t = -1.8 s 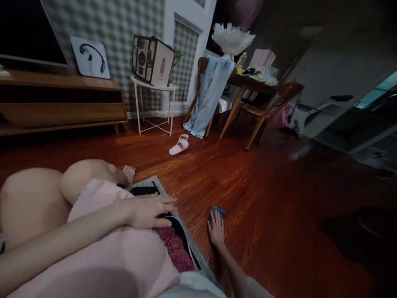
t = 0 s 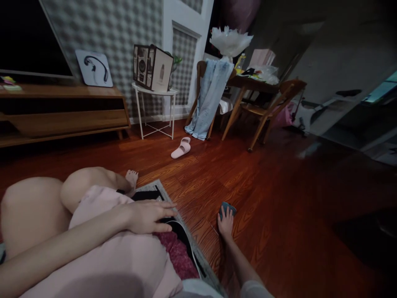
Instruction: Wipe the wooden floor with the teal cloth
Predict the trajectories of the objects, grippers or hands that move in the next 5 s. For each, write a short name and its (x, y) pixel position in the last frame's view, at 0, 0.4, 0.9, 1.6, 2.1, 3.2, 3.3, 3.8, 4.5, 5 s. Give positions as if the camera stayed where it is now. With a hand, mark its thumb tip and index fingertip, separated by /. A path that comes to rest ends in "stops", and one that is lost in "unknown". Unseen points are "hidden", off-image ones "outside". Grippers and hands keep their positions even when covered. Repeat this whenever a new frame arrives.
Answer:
teal cloth: (228, 210) (208, 200) (215, 213) (200, 214) (202, 204) (204, 209) (218, 208) (194, 212) (210, 214) (224, 209)
right hand: (216, 215)/(217, 207) (200, 205)/(202, 198) (209, 223)/(208, 212) (197, 225)/(195, 215) (194, 212)/(196, 203) (201, 220)/(199, 210) (211, 215)/(212, 207) (189, 222)/(189, 212) (200, 222)/(203, 213) (215, 215)/(217, 208)

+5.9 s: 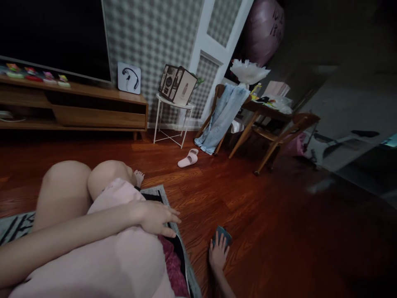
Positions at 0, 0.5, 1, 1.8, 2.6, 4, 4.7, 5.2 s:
teal cloth: (223, 236) (203, 222) (207, 236) (214, 235) (227, 237) (195, 225) (202, 232) (224, 230)
right hand: (211, 240)/(216, 233) (195, 230)/(197, 221) (196, 241)/(201, 230) (204, 240)/(209, 231) (215, 237)/(222, 231) (187, 233)/(189, 222) (190, 238)/(196, 228) (213, 232)/(217, 226)

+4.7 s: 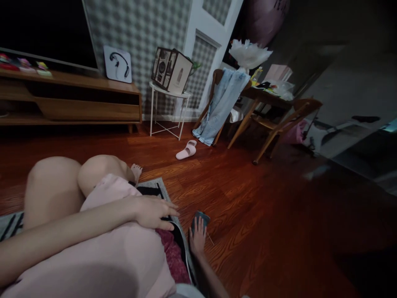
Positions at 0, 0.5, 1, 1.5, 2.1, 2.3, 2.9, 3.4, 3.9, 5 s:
teal cloth: (202, 221) (223, 218) (194, 215) (218, 223) (216, 214) (221, 223) (209, 212) (202, 223) (216, 218) (209, 224)
right hand: (191, 227)/(196, 218) (213, 221)/(216, 215) (186, 223)/(188, 213) (206, 227)/(211, 220) (206, 218)/(210, 211) (209, 226)/(214, 219) (201, 218)/(204, 210) (190, 228)/(196, 218) (206, 224)/(210, 215) (198, 229)/(203, 221)

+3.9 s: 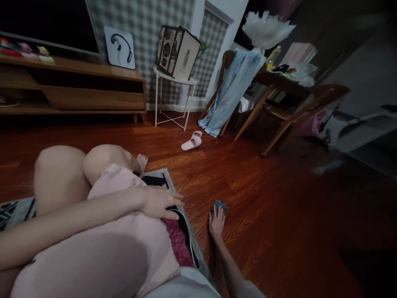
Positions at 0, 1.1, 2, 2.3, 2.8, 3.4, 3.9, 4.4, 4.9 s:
teal cloth: (220, 209) (213, 214) (207, 213) (206, 206) (208, 213) (208, 209) (214, 206) (207, 207) (207, 212)
right hand: (210, 213)/(214, 206) (202, 218)/(207, 210) (196, 218)/(200, 209) (197, 212)/(200, 203) (196, 218)/(201, 209) (197, 214)/(202, 206) (204, 210)/(207, 203) (198, 214)/(201, 205) (196, 216)/(201, 208)

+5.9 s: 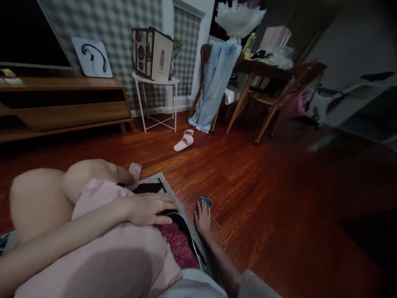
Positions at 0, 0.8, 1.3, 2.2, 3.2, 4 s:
teal cloth: (204, 204) (201, 208) (222, 208) (215, 209) (210, 201) (213, 200)
right hand: (196, 211)/(198, 202) (193, 215)/(195, 205) (212, 211)/(216, 204) (204, 213)/(208, 205) (202, 207)/(204, 198) (204, 205)/(206, 197)

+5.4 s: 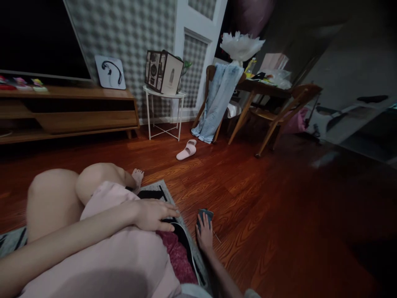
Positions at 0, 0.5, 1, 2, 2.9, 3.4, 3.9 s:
teal cloth: (205, 217) (214, 222) (221, 219) (215, 220) (220, 225) (214, 210) (208, 221)
right hand: (197, 225)/(199, 215) (202, 227)/(206, 218) (210, 222)/(213, 215) (203, 224)/(207, 216) (208, 228)/(212, 220) (205, 216)/(207, 208) (197, 228)/(201, 218)

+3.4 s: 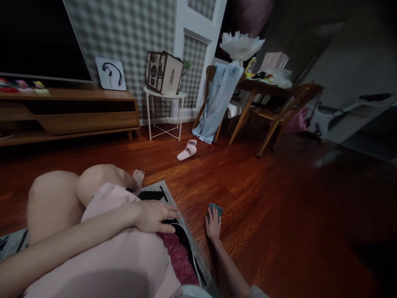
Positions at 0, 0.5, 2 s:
teal cloth: (215, 211) (209, 222) (226, 217)
right hand: (206, 217)/(208, 209) (198, 229)/(202, 219) (216, 220)/(219, 213)

